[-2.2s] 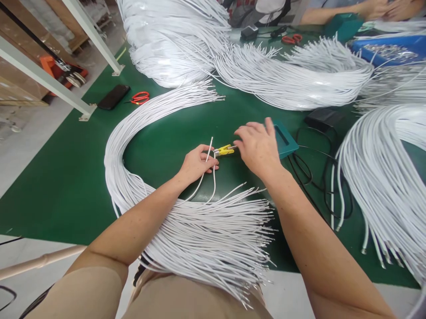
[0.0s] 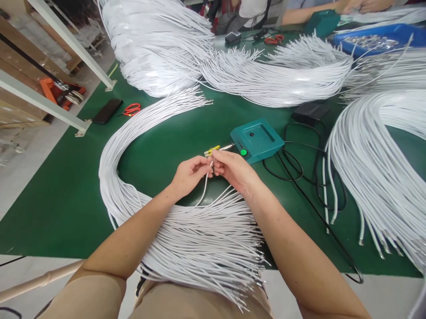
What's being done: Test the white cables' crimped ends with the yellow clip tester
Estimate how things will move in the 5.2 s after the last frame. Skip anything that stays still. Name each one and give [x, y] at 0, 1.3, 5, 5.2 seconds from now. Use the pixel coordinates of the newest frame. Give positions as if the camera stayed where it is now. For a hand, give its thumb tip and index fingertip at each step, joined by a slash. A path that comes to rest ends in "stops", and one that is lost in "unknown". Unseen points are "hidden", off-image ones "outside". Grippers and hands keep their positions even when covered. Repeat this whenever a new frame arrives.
single white cable: [205, 186] [199, 184] [217, 206] [217, 206]
left hand: [213, 168]/[212, 167] [204, 160]/[201, 152] unknown
right hand: [211, 150]/[213, 162] [223, 149]/[220, 152] [280, 209]/[272, 204] [281, 211]/[272, 207]

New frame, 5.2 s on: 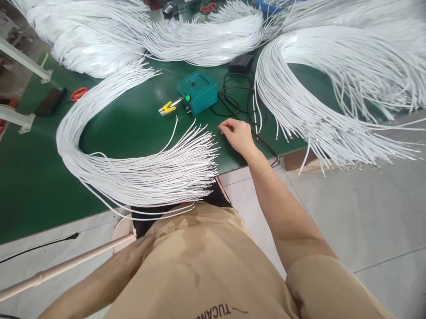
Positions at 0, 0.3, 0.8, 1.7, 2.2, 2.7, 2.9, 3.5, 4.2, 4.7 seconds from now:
single white cable: hidden hidden hidden [147, 118] [150, 110] [149, 111] [150, 112] [152, 112] [162, 123] [166, 126]
single white cable: hidden hidden hidden [172, 126] [166, 117] stops
right hand: [223, 126]/[219, 129] [226, 143]/[222, 148] [220, 160]/[220, 165] [163, 82]/[162, 89] [159, 74]/[151, 76] [152, 81]/[151, 82] [153, 81]/[153, 84] [154, 79]/[155, 86] [174, 100]/[172, 100] [172, 97]/[171, 98]

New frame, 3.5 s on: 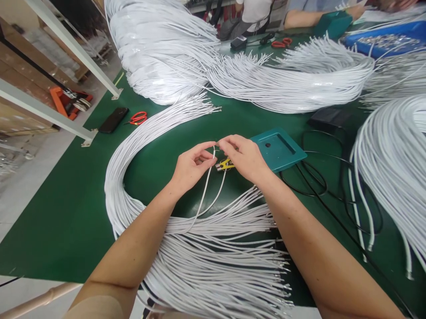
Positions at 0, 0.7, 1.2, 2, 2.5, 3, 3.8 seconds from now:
large bundle of white cables: [121, 208] [121, 208] [121, 208] [121, 208] [122, 212] [123, 211] outside
single white cable: [207, 182] [213, 192] [216, 194] [198, 185] hidden hidden hidden
left hand: [216, 161]/[216, 145] [215, 177]/[214, 164] [217, 179]/[215, 168] [205, 196]/[201, 186] [120, 208]/[117, 185] unknown
right hand: [222, 145]/[219, 151] [233, 163]/[230, 161] [233, 161]/[230, 159] [193, 220]/[192, 212] [173, 264]/[175, 229] [155, 296]/[167, 245] unknown

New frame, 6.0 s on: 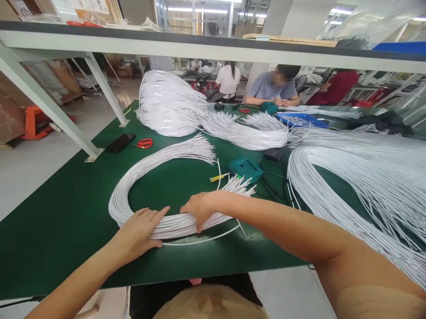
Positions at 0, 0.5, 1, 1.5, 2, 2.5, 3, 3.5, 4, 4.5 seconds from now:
large bundle of white cables: [121, 211] [136, 212] [145, 206] [147, 184] [136, 185] [129, 196] [136, 196] [133, 190] [142, 191] [159, 185]
teal tester box: [245, 170] [242, 174] [258, 168] [240, 197] [237, 191] [248, 181] stops
yellow clip: [216, 178] [216, 178] [232, 158] [210, 199] [210, 196] [215, 188] stops
left hand: [160, 240]/[171, 211] [195, 255]/[202, 213] [213, 223]/[214, 195] [212, 174]/[205, 162] [159, 177]/[151, 183] [147, 191]/[144, 197] [177, 206]/[170, 190] [167, 195]/[165, 187] [179, 190]/[174, 193] [194, 168]/[191, 158]
right hand: [199, 231]/[181, 216] [248, 184]/[229, 162] [260, 176]/[254, 149] [250, 204]/[232, 178] [248, 195]/[229, 175] [224, 206]/[214, 199] [197, 233]/[203, 232] [197, 233]/[203, 232] [194, 230]/[199, 230] [199, 212]/[195, 198]

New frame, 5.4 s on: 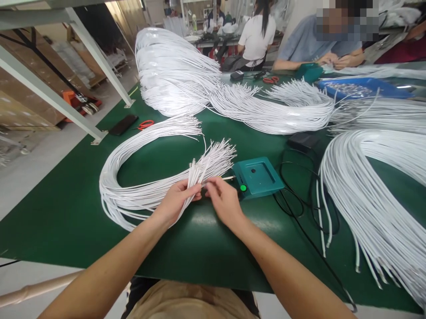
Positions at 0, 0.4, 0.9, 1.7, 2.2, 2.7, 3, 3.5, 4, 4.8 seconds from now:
small bunch of white cables: [190, 188] [189, 185] [187, 173] [189, 176] [194, 178] [189, 175] [191, 177] [193, 177] stops
left hand: [203, 185]/[203, 185] [200, 179]/[202, 179] [202, 173]/[195, 171] [203, 182]/[196, 178] [205, 187]/[201, 183] [202, 182]/[199, 177] [202, 184]/[206, 172] [202, 185]/[203, 177] [203, 188]/[203, 182] [203, 186]/[202, 183]
right hand: [209, 183]/[205, 183] [200, 171]/[201, 177] [195, 182]/[198, 189] [203, 174]/[206, 180] [204, 169]/[206, 180] [202, 173]/[203, 176] [207, 175]/[208, 179] [208, 178]/[207, 179] [222, 179]/[219, 181] [209, 175]/[208, 179]

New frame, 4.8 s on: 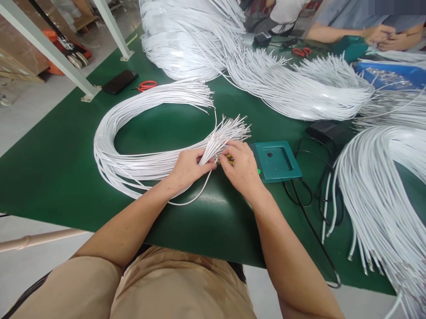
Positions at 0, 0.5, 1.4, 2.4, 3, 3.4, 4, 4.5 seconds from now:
right hand: [224, 154]/[221, 159] [230, 160]/[228, 159] [251, 147]/[255, 137] [221, 158]/[217, 163] [237, 160]/[231, 162] [238, 155]/[235, 150] [230, 151]/[220, 152] [214, 159]/[217, 158]

